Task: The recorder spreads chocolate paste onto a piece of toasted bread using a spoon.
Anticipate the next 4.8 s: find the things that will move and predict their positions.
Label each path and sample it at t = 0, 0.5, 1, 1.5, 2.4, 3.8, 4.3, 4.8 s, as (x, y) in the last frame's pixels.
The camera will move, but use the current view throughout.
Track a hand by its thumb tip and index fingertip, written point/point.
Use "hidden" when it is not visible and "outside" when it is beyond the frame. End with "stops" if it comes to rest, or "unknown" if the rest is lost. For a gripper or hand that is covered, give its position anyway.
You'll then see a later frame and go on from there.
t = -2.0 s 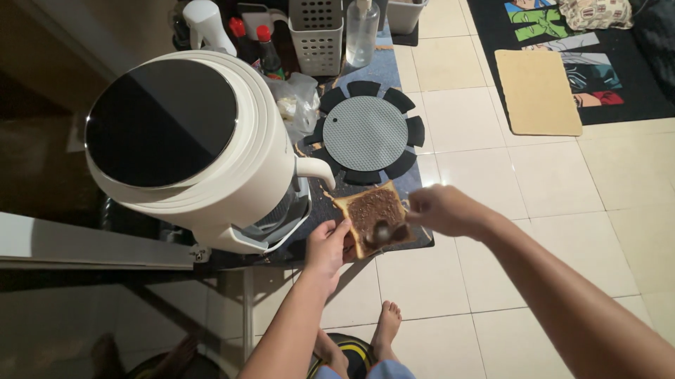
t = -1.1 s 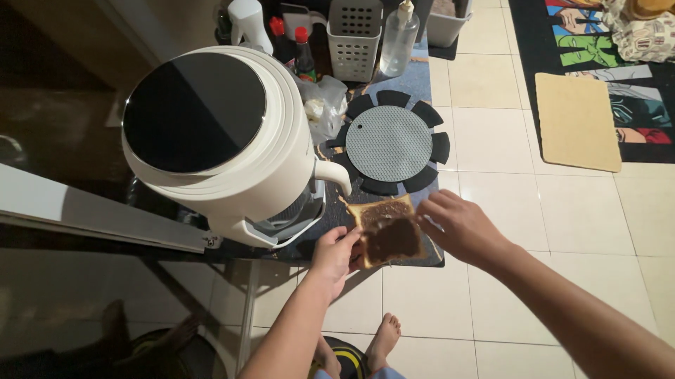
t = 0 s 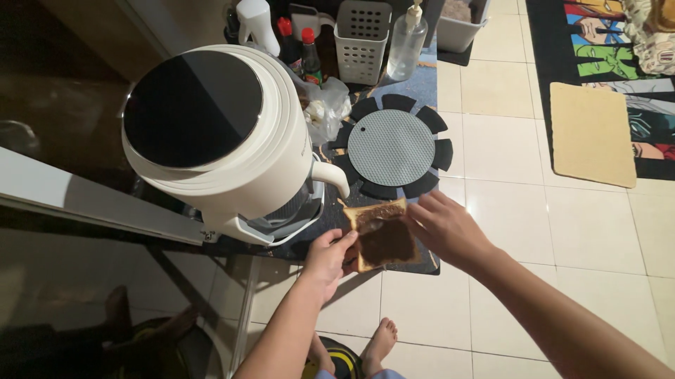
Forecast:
metal spoon: (392, 219) (400, 222) (388, 207) (390, 217) (412, 232) (415, 245) (395, 247) (394, 243)
right hand: (406, 222)/(413, 218) (410, 226)/(417, 223) (396, 211)/(404, 210) (400, 220)/(412, 221) (425, 237)/(435, 241) (424, 249)/(433, 258) (405, 245)/(413, 255) (400, 239)/(408, 250)

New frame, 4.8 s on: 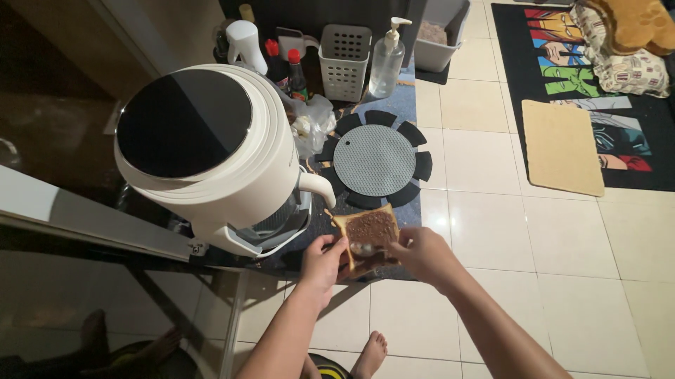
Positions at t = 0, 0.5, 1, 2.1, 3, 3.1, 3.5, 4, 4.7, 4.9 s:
metal spoon: (386, 249) (387, 252) (397, 257) (419, 258) (418, 252) (428, 254) (400, 240) (417, 226) (416, 233) (433, 218)
right hand: (391, 245)/(400, 256) (391, 248)/(402, 256) (397, 254)/(414, 262) (426, 256)/(441, 257) (427, 256)/(439, 262) (438, 256)/(450, 263) (412, 243)/(419, 249) (427, 233)/(427, 231) (430, 238)/(421, 247) (426, 230)/(432, 246)

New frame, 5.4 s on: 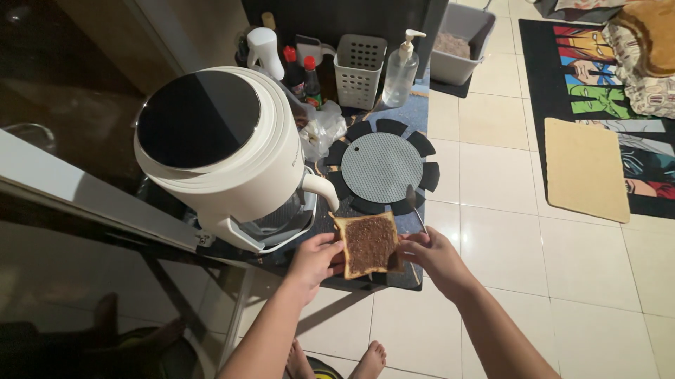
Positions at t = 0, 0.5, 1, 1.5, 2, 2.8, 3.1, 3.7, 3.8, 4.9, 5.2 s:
toast slice with chocolate spread: (369, 245) (372, 228) (389, 187) (397, 193) (395, 214) (394, 219) (372, 219) (371, 242) (374, 245) (354, 206) (361, 204)
metal spoon: (419, 216) (426, 200) (488, 146) (499, 147) (451, 177) (409, 176) (424, 202) (382, 213) (398, 213) (387, 253) (390, 254)
left hand: (340, 243)/(342, 238) (340, 226)/(342, 222) (349, 181)/(354, 176) (356, 189)/(360, 183) (359, 208)/(370, 193) (354, 206)/(367, 198) (319, 193)/(349, 197) (353, 216)/(366, 222) (352, 218)/(367, 221) (316, 187)/(347, 182) (322, 182)/(354, 179)
right hand: (404, 240)/(412, 242) (412, 222)/(419, 226) (435, 182)/(456, 187) (440, 185)/(462, 188) (434, 201)/(447, 204) (429, 188)/(429, 198) (456, 190)/(436, 208) (392, 230)/(383, 241) (401, 227)/(388, 236) (396, 265)/(401, 268) (399, 262)/(404, 268)

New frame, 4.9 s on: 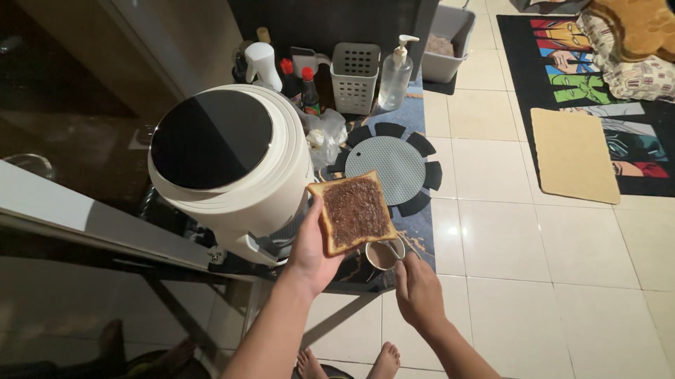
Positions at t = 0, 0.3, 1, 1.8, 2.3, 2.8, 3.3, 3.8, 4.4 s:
toast slice with chocolate spread: (354, 212) (360, 209) (366, 206) (385, 241) (386, 237) (381, 235) (368, 212) (362, 168) (361, 135)
metal spoon: (393, 253) (397, 253) (368, 281) stops
left hand: (316, 197)/(346, 189) (321, 191)/(352, 186) (329, 193)/(361, 186) (356, 223)/(369, 216) (351, 223)/(363, 208) (350, 222)/(379, 210) (338, 200)/(371, 185) (324, 154)/(361, 138) (310, 120)/(351, 98)
right hand: (399, 265)/(403, 268) (401, 261)/(406, 267) (429, 237)/(418, 239) (419, 243)/(412, 223) (397, 277)/(397, 183) (390, 275)/(371, 194) (366, 250)/(365, 171) (439, 139)/(419, 125) (488, 131)/(412, 122)

